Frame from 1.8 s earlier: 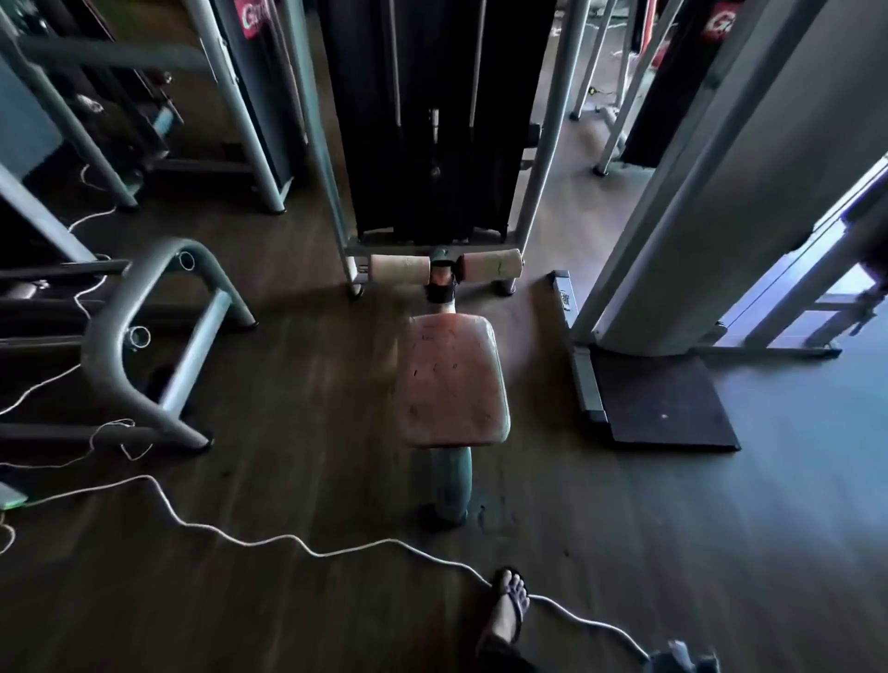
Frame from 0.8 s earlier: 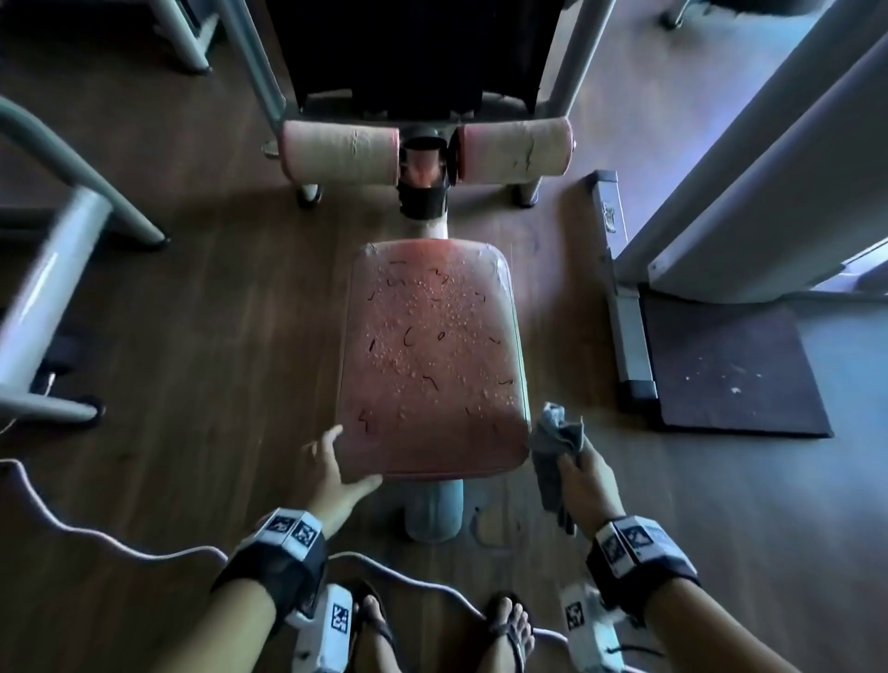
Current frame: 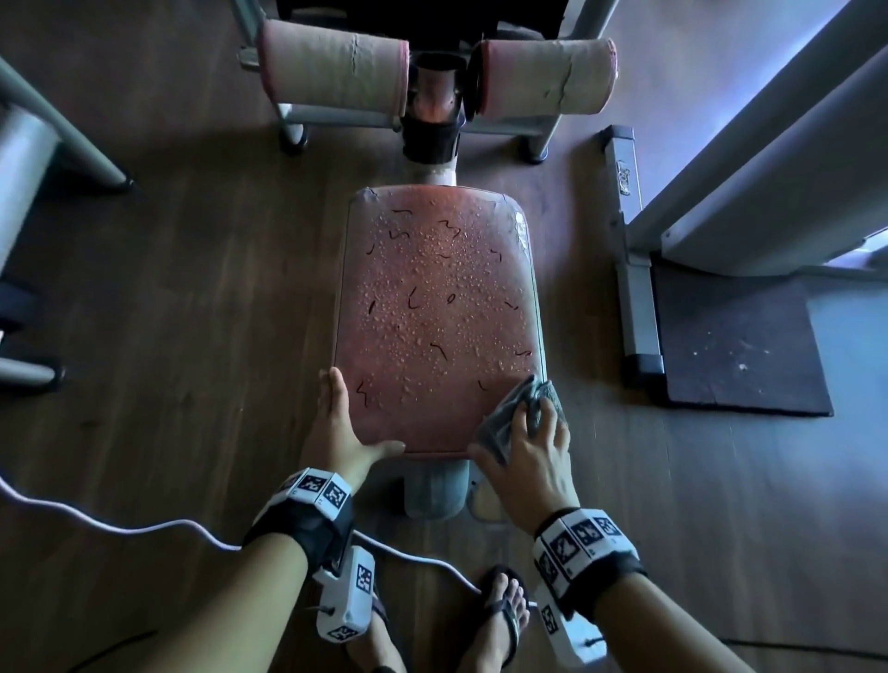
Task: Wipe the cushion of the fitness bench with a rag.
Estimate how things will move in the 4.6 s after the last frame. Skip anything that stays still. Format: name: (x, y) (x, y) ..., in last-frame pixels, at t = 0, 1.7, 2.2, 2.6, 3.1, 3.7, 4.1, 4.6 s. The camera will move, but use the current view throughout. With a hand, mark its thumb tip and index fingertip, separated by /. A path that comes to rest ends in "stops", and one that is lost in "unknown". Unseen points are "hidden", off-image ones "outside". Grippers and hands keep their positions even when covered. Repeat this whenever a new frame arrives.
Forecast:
grey-blue rag: (513, 415) (506, 440) (481, 410) (480, 404) (486, 387) (509, 367) (513, 389) (497, 395)
right hand: (479, 448)/(524, 406) (499, 439)/(513, 413) (474, 417)/(485, 386) (474, 410)/(479, 377) (474, 393)/(491, 357) (496, 366)/(533, 337) (499, 391)/(531, 357) (478, 416)/(485, 376)

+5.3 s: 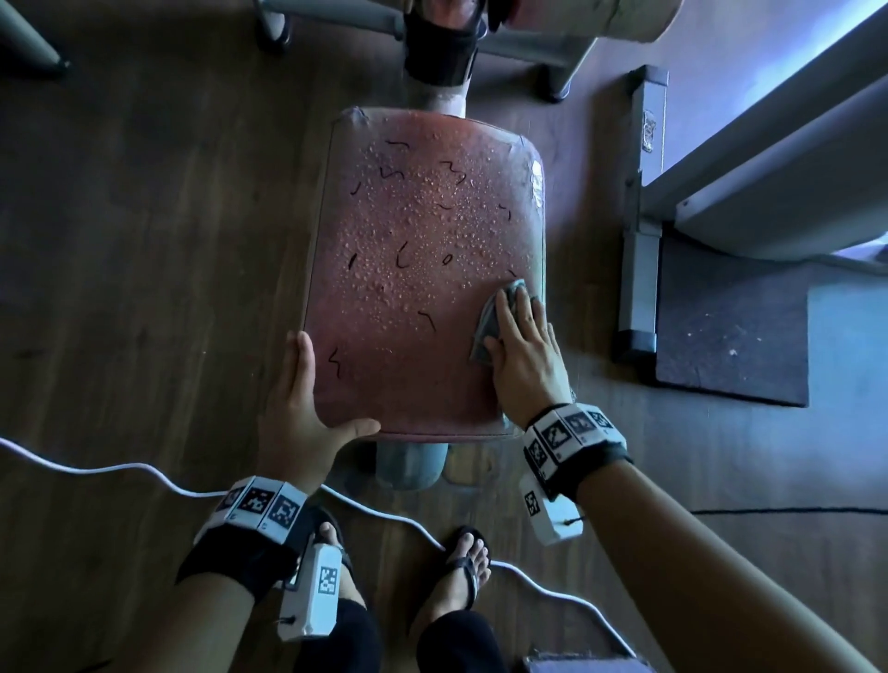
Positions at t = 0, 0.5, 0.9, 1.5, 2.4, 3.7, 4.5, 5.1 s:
grey-blue rag: (499, 322) (498, 322) (497, 296) (451, 355) (432, 409) (382, 404) (379, 346) (369, 308)
left hand: (378, 422)/(296, 332) (379, 423)/(297, 331) (379, 422)/(298, 331) (355, 419)/(295, 332) (315, 425)/(293, 362) (288, 415)/(290, 376) (290, 410)/(292, 380) (289, 406)/(293, 377)
right hand: (495, 335)/(508, 291) (490, 336)/(503, 289) (488, 303)/(498, 258) (429, 365)/(424, 313) (394, 412)/(399, 353) (342, 414)/(334, 360) (328, 340)/(340, 283) (330, 306)/(347, 251)

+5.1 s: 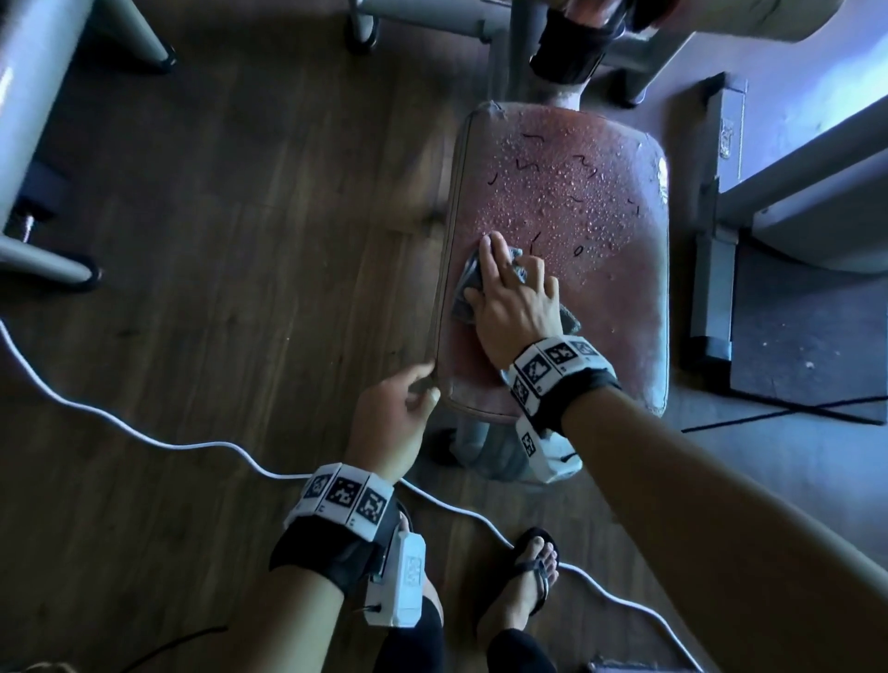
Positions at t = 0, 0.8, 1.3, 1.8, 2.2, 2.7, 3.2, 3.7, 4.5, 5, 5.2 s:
grey-blue rag: (508, 294) (510, 301) (572, 323) (642, 353) (647, 348) (649, 354) (648, 338) (647, 278) (647, 306) (645, 268) (642, 196)
left hand: (437, 384)/(435, 357) (450, 390)/(434, 359) (518, 404)/(453, 347) (589, 339)/(490, 272) (575, 360)/(494, 271) (576, 361)/(497, 271) (576, 360)/(499, 269) (576, 361)/(498, 269) (579, 357)/(495, 267) stops
right hand: (471, 290)/(490, 238) (459, 306)/(463, 250) (534, 318)/(544, 265) (607, 352)/(638, 304) (629, 344)/(674, 310) (654, 349)/(676, 327) (652, 333)/(674, 308) (651, 269)/(675, 245) (648, 299)/(675, 268) (649, 261)/(675, 235) (648, 182)/(662, 169)

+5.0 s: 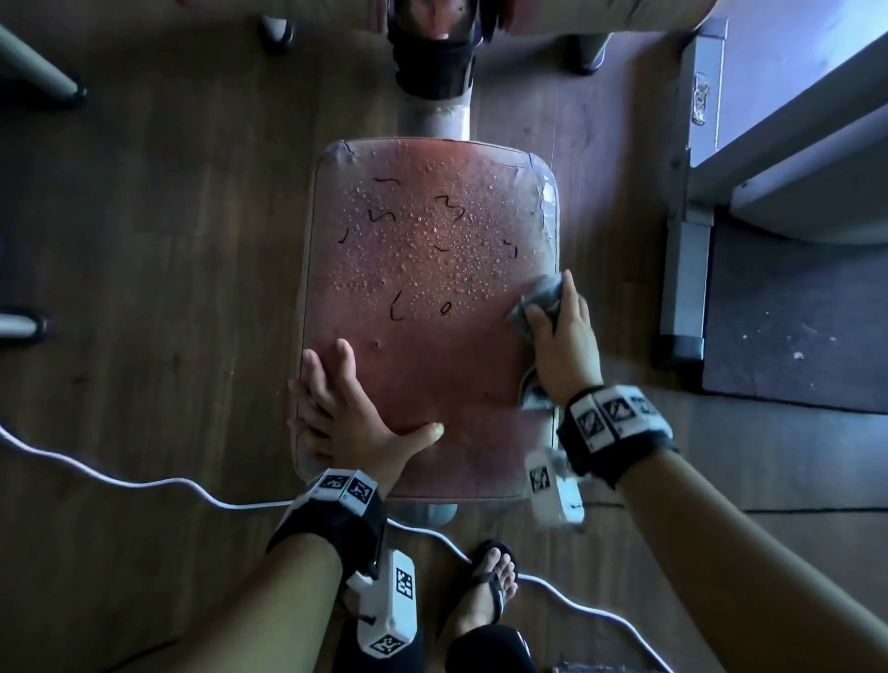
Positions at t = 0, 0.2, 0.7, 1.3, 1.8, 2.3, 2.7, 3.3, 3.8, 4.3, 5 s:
grey-blue rag: (534, 314) (535, 225) (534, 207) (527, 220) (495, 171) (488, 170) (444, 163) (451, 163) (398, 157) (366, 161) (512, 309)
left hand: (447, 431)/(344, 342) (448, 430)/(342, 344) (448, 429)/(344, 343) (449, 428)/(344, 343) (361, 386)/(302, 318) (362, 386)/(309, 312) (363, 387)/(311, 312) (366, 389)/(314, 315) (369, 390)/(314, 314) (367, 392)/(312, 313) (363, 386)/(312, 312)
right hand: (534, 308)/(569, 271) (534, 213)/(559, 190) (535, 201)/(559, 171) (535, 197)/(556, 164) (487, 154)/(486, 121) (480, 160)/(469, 129) (431, 154)/(419, 133) (438, 152)/(429, 133) (380, 144)/(382, 132) (348, 151)/(334, 136) (510, 316)/(516, 261)

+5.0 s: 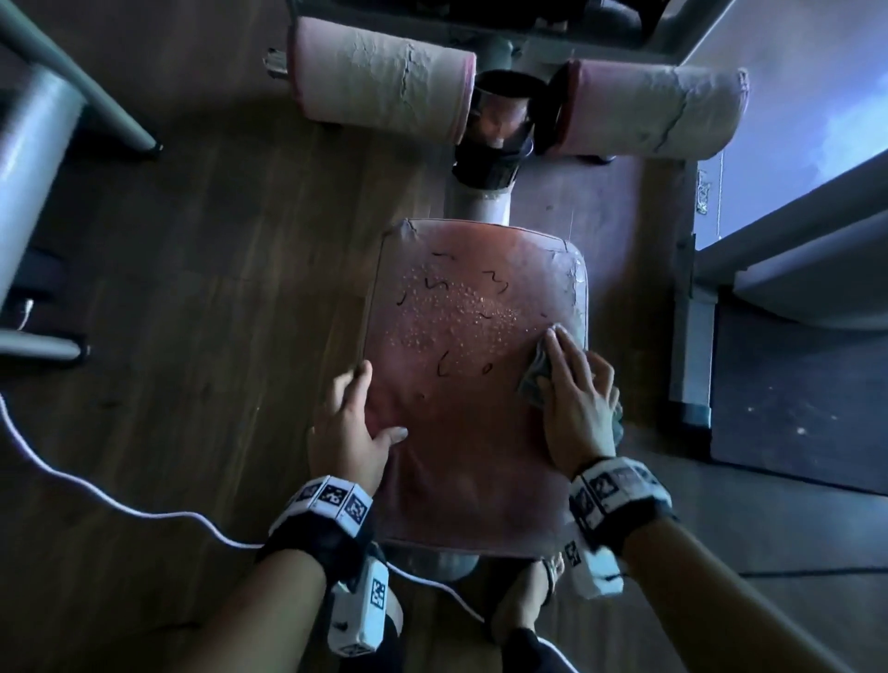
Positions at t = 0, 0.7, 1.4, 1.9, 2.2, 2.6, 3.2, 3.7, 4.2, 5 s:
grey-blue rag: (547, 375) (522, 423) (504, 424) (518, 418) (538, 368) (544, 372) (547, 360) (518, 369) (514, 366) (519, 328)
right hand: (545, 380)/(553, 333) (489, 433)/(501, 377) (478, 437)/(484, 381) (483, 421)/(489, 365) (506, 369)/(530, 319) (522, 377)/(547, 329) (519, 366)/(537, 316) (478, 377)/(482, 324) (474, 373)/(478, 321) (489, 332)/(495, 283)

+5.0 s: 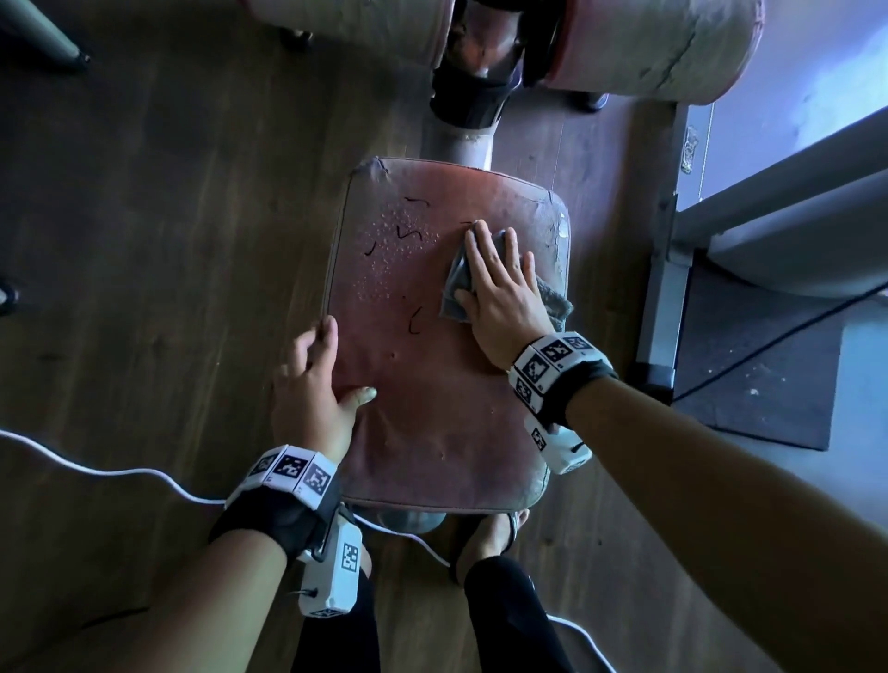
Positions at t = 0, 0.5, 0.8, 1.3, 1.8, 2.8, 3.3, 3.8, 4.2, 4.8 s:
grey-blue rag: (497, 284) (495, 273) (476, 380) (453, 384) (423, 328) (403, 275) (415, 293) (431, 290) (443, 286) (406, 282)
left hand: (371, 392)/(332, 322) (373, 391)/(333, 320) (370, 393)/(329, 320) (349, 400)/(328, 333) (337, 399)/(312, 351) (342, 407)/(311, 356) (344, 405)/(315, 356) (342, 407)/(316, 358) (350, 405)/(317, 361) (344, 413)/(316, 359)
right hand: (464, 288)/(473, 235) (457, 282)/(453, 226) (435, 394)/(427, 338) (407, 396)/(409, 341) (379, 338)/(386, 279) (350, 280)/(361, 222) (370, 295)/(386, 240) (393, 291)/(410, 236) (410, 286)/(427, 229) (365, 311)/(356, 248)

